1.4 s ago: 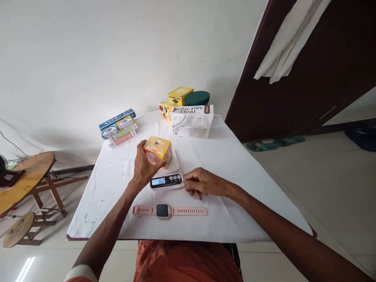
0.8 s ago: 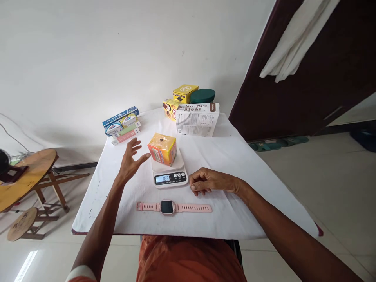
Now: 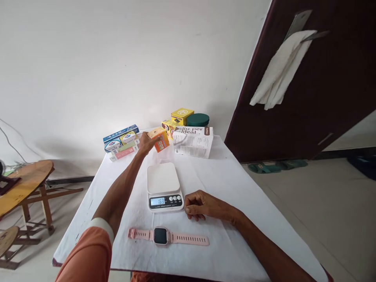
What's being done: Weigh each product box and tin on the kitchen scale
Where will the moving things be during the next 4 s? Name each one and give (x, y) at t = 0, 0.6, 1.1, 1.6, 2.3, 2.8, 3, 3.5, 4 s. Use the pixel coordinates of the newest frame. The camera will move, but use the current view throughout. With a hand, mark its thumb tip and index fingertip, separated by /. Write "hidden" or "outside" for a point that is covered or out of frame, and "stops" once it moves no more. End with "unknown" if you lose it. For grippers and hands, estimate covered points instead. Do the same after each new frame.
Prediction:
orange and yellow box: (163, 153) (166, 140) stops
blue and white soap box: (113, 145) (113, 145) (113, 146) (112, 149) (162, 175) (162, 176) (162, 176) (157, 169) (169, 124)

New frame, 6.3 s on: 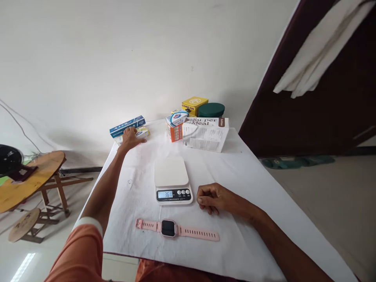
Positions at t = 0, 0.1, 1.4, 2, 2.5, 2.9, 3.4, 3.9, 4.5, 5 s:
yellow and white soap box: (142, 132) (151, 144) (172, 166) (178, 110) stops
blue toothpaste box: (127, 125) (127, 125) (127, 125) (127, 125) (127, 125) (130, 124) (124, 117) (172, 166) (169, 167) (173, 166)
left hand: (146, 143)/(138, 134) (153, 151)/(145, 142) (173, 178)/(171, 160) (180, 115)/(173, 109) unknown
right hand: (196, 203)/(203, 207) (196, 203)/(202, 206) (197, 202)/(202, 205) (199, 204)/(203, 206) (197, 204)/(204, 208) (197, 201)/(203, 205) (197, 197)/(204, 204) (201, 207)/(209, 212) (200, 206)/(208, 212) (202, 222)/(208, 222)

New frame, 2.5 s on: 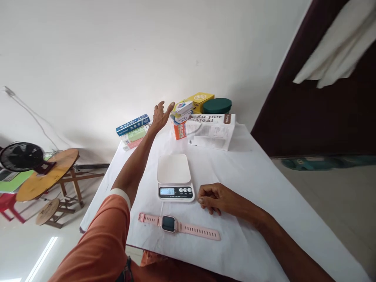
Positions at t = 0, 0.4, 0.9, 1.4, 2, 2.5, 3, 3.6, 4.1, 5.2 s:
blue toothpaste box: (133, 124) (135, 123) (128, 115) (173, 163) (170, 164) (174, 163) (231, 157) (222, 157) stops
green and white toothpaste box: (136, 135) (136, 135) (136, 135) (136, 135) (136, 135) (136, 135) (136, 135) (136, 135) (137, 135) (168, 166)
right hand: (196, 201)/(204, 204) (196, 197)/(203, 202) (196, 193)/(203, 201) (198, 203)/(208, 209) (198, 202)/(208, 209) (200, 217)/(207, 219) (208, 230)/(209, 230) (205, 226)/(210, 230) (202, 213)/(206, 221) (192, 247)/(194, 242)

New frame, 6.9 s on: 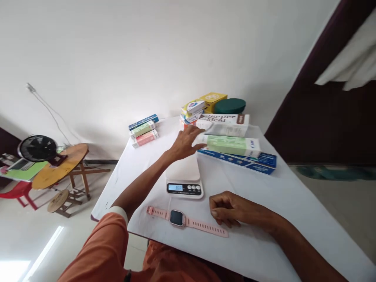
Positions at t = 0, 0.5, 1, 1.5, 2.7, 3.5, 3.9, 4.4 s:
pink and white toothpaste box: (145, 138) (144, 139) (148, 140) (159, 151) (181, 162) (224, 137) (222, 139) (222, 139)
left hand: (202, 145)/(203, 131) (144, 143)/(132, 136) (149, 148)/(142, 143) (153, 158)/(150, 149) (176, 169)/(172, 151) (226, 143)/(222, 126) (163, 139)/(158, 128) (142, 138)/(137, 134)
right hand: (210, 216)/(219, 221) (207, 208)/(215, 215) (206, 208)/(214, 214) (209, 208)/(215, 213) (209, 207)/(215, 214) (211, 210)/(217, 216) (208, 210)/(216, 216) (209, 207)/(217, 216)

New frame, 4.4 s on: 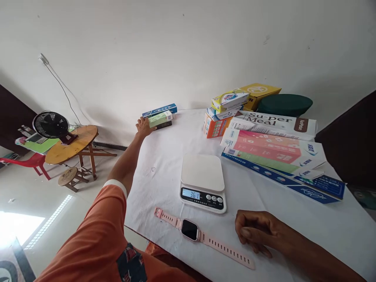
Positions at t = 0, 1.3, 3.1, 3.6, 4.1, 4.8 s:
green and white toothpaste box: (157, 119) (285, 132) stops
blue toothpaste box: (160, 110) (160, 110) (161, 111) (162, 110) (164, 109) (212, 169)
left hand: (156, 128)/(150, 123) (184, 163)/(182, 144) (169, 114)/(161, 105) (163, 117)/(156, 113) (162, 117)/(156, 113) (200, 177)/(195, 163)

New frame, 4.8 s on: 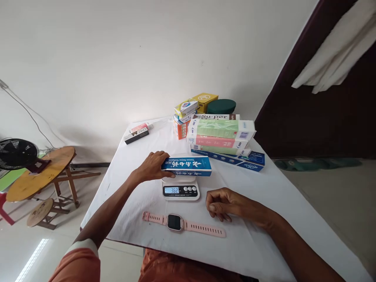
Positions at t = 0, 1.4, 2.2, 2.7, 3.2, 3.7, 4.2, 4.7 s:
blue toothpaste box: (183, 165) (250, 181) (245, 177) stops
small pink box with white end: (139, 128) (139, 128) (139, 128) (143, 125) (147, 137) (141, 140) (128, 145) (185, 169)
black and white Ora box: (136, 136) (136, 136) (136, 136) (136, 136) (143, 149) (139, 153) stops
left hand: (176, 175)/(170, 164) (227, 182)/(233, 165) (148, 145)/(144, 134) (147, 128)/(140, 128) (148, 138)/(141, 141) (140, 143)/(135, 147) (128, 152)/(122, 147) (176, 178)/(176, 163)
right hand: (208, 209)/(213, 214) (214, 243)/(211, 234) (214, 219)/(226, 225) unknown

